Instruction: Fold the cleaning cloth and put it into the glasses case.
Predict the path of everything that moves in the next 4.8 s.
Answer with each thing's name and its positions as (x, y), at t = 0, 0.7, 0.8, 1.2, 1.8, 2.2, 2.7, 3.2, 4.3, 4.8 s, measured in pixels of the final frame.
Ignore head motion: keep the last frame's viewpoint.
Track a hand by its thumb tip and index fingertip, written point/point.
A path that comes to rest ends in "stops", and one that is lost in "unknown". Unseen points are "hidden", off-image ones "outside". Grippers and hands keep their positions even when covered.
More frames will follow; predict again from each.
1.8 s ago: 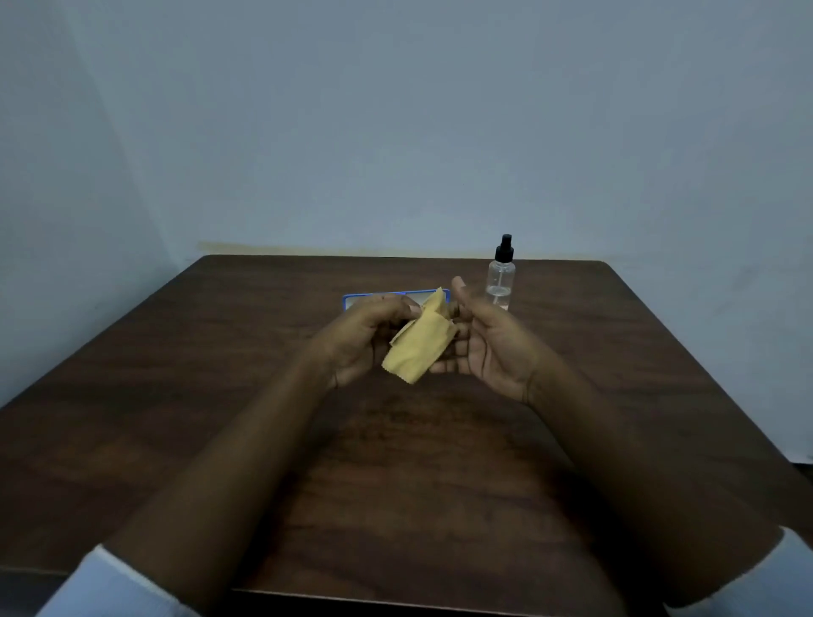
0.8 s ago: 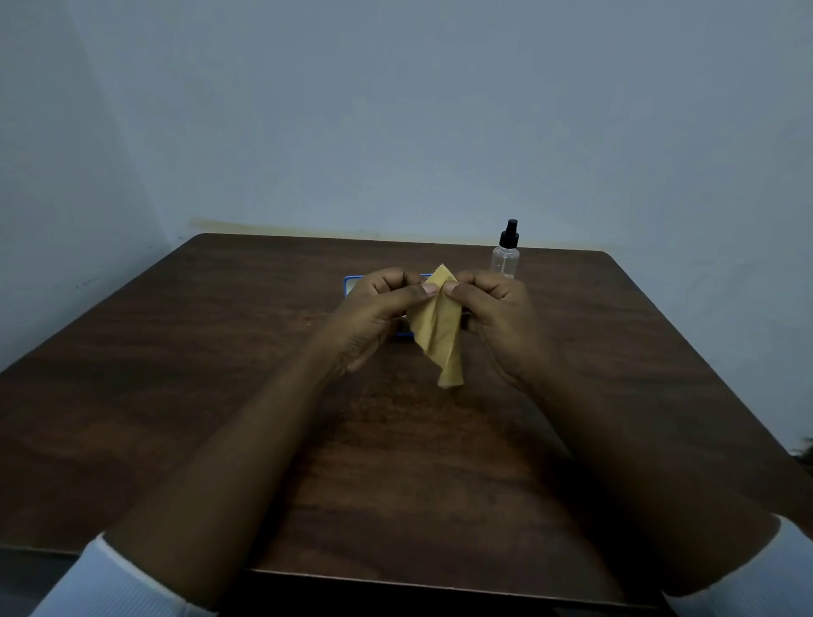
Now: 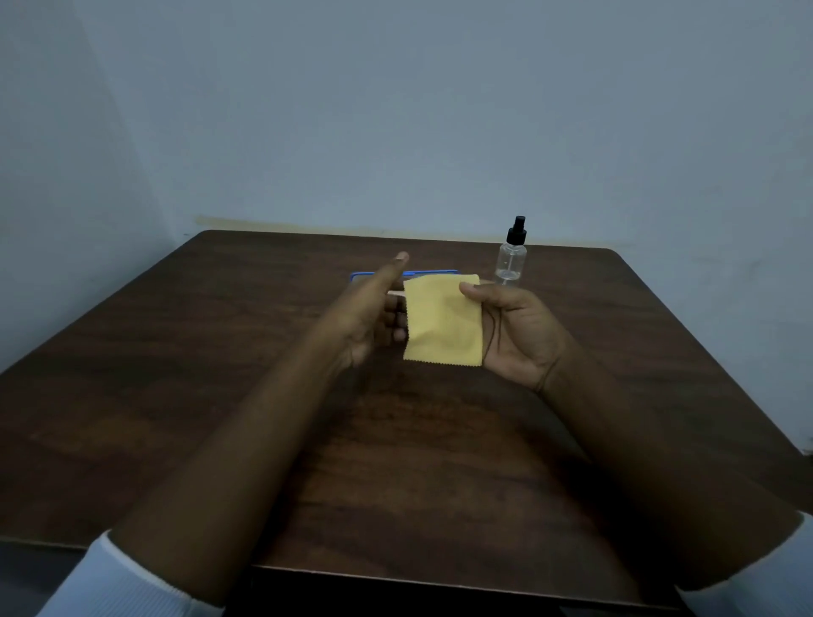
yellow cleaning cloth: (443, 321) (446, 302) (448, 299) (455, 290) (452, 294) (447, 289) (453, 291) (451, 291) (453, 283) (450, 296)
left hand: (408, 258)/(421, 293) (424, 279)/(419, 275) (422, 275)/(421, 273) (417, 270)/(420, 255) (413, 274)/(424, 268) (405, 267)/(414, 239) (403, 270)/(421, 260) (401, 272)/(421, 258) (422, 281)/(421, 254) (432, 280)/(428, 259)
right hand: (457, 292)/(426, 288) (462, 285)/(446, 273) (463, 282)/(450, 271) (481, 275)/(466, 261) (485, 286)/(478, 291) (486, 271)/(477, 263) (491, 275)/(482, 274) (497, 276)/(483, 279) (482, 271)/(487, 250) (469, 283)/(464, 262)

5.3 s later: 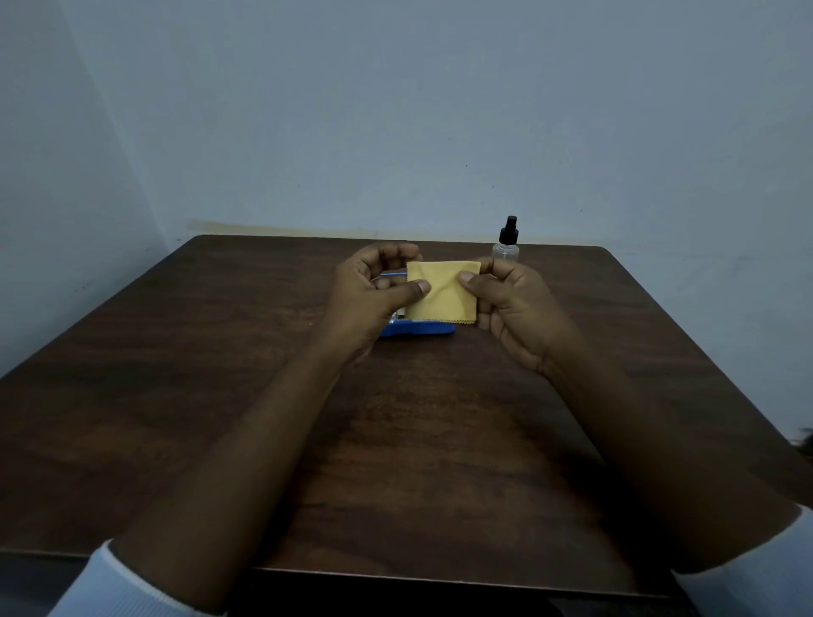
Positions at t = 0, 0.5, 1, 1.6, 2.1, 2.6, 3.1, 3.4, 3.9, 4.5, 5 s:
yellow cleaning cloth: (442, 293) (441, 295) (443, 292) (441, 293) (445, 284) (444, 284) (439, 286) (443, 288) (410, 291) (405, 310) (403, 312)
left hand: (423, 289)/(414, 257) (413, 275)/(405, 251) (427, 295)/(415, 264) (413, 288)/(406, 253) (404, 286)/(407, 248) (422, 289)/(415, 255) (415, 289)/(409, 257) (416, 286)/(409, 258) (382, 286)/(376, 266) (376, 309)/(365, 302) (371, 312)/(368, 304)
right hand: (462, 277)/(458, 273) (459, 286)/(456, 278) (462, 282)/(461, 279) (471, 287)/(466, 285) (480, 283)/(473, 281) (475, 278)/(467, 276) (463, 287)/(468, 259) (468, 279)/(466, 272) (440, 287)/(436, 273) (430, 303)/(427, 299) (427, 301)/(423, 303)

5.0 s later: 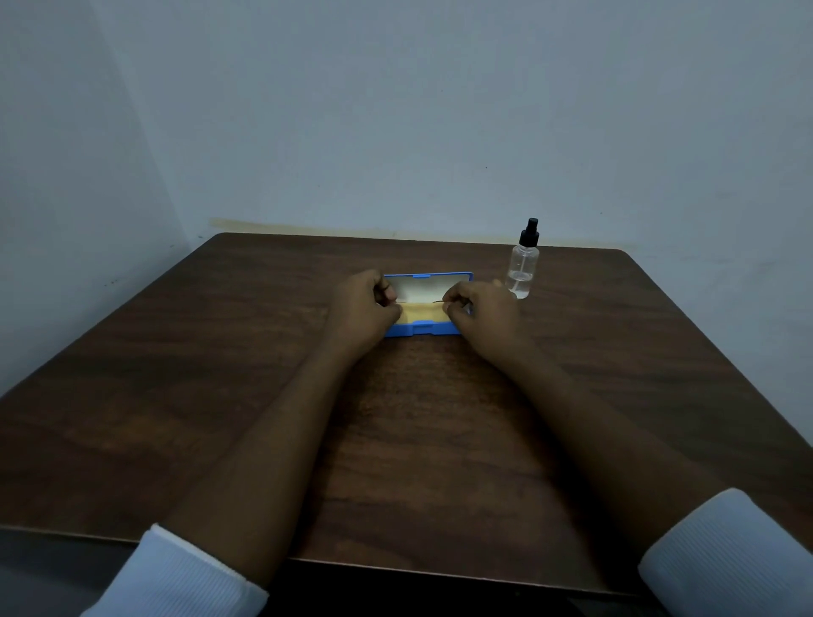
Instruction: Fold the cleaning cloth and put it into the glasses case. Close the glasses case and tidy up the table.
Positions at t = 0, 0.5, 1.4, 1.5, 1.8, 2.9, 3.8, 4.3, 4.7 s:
blue glasses case: (422, 305) (422, 305) (420, 308) (420, 308) (419, 310) (421, 316) (421, 316) (427, 307) (426, 268)
left hand: (391, 311)/(389, 303) (395, 296)/(387, 301) (391, 338)/(386, 271) (391, 338)/(388, 275) (390, 335)/(386, 283) (400, 309)/(384, 311) (398, 314)/(385, 294) (399, 310)/(370, 292) (388, 275)/(376, 264)
right hand: (447, 302)/(443, 303) (456, 297)/(455, 304) (452, 333)/(467, 264) (452, 333)/(463, 270) (452, 335)/(458, 285) (459, 312)/(465, 308) (457, 315)/(459, 289) (463, 307)/(487, 284) (465, 270)/(477, 265)

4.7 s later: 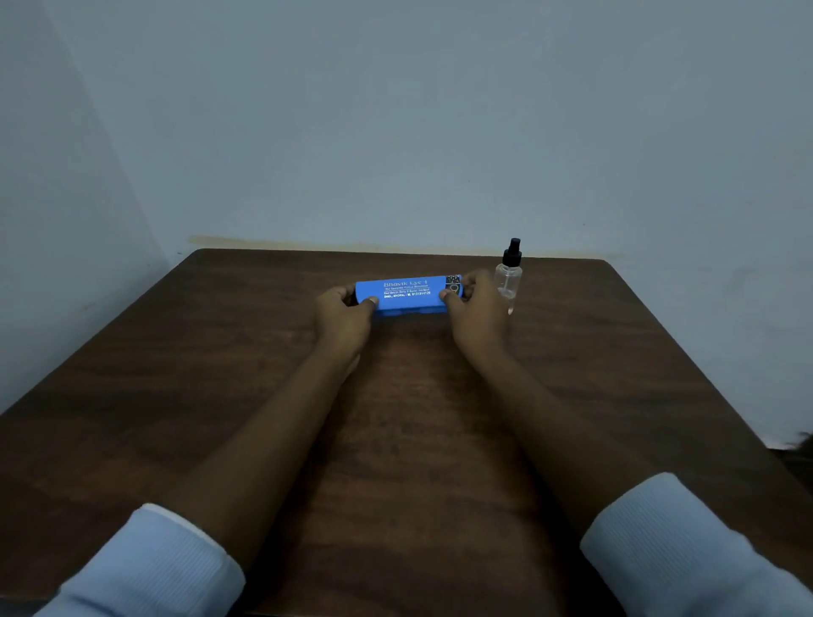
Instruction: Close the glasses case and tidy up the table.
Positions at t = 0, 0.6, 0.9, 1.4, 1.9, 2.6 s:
clear spray bottle with black nozzle: (508, 277) (508, 277) (508, 277) (508, 277) (508, 277) (489, 263)
left hand: (371, 297)/(359, 286) (369, 282)/(365, 274) (369, 283)/(367, 275) (371, 281)/(366, 275) (428, 309)/(409, 279) (474, 340)/(446, 313)
right hand: (449, 292)/(461, 287) (444, 279)/(449, 284) (440, 285)/(448, 270) (447, 284)/(452, 278) (511, 275)/(540, 270) (485, 282)/(490, 280)

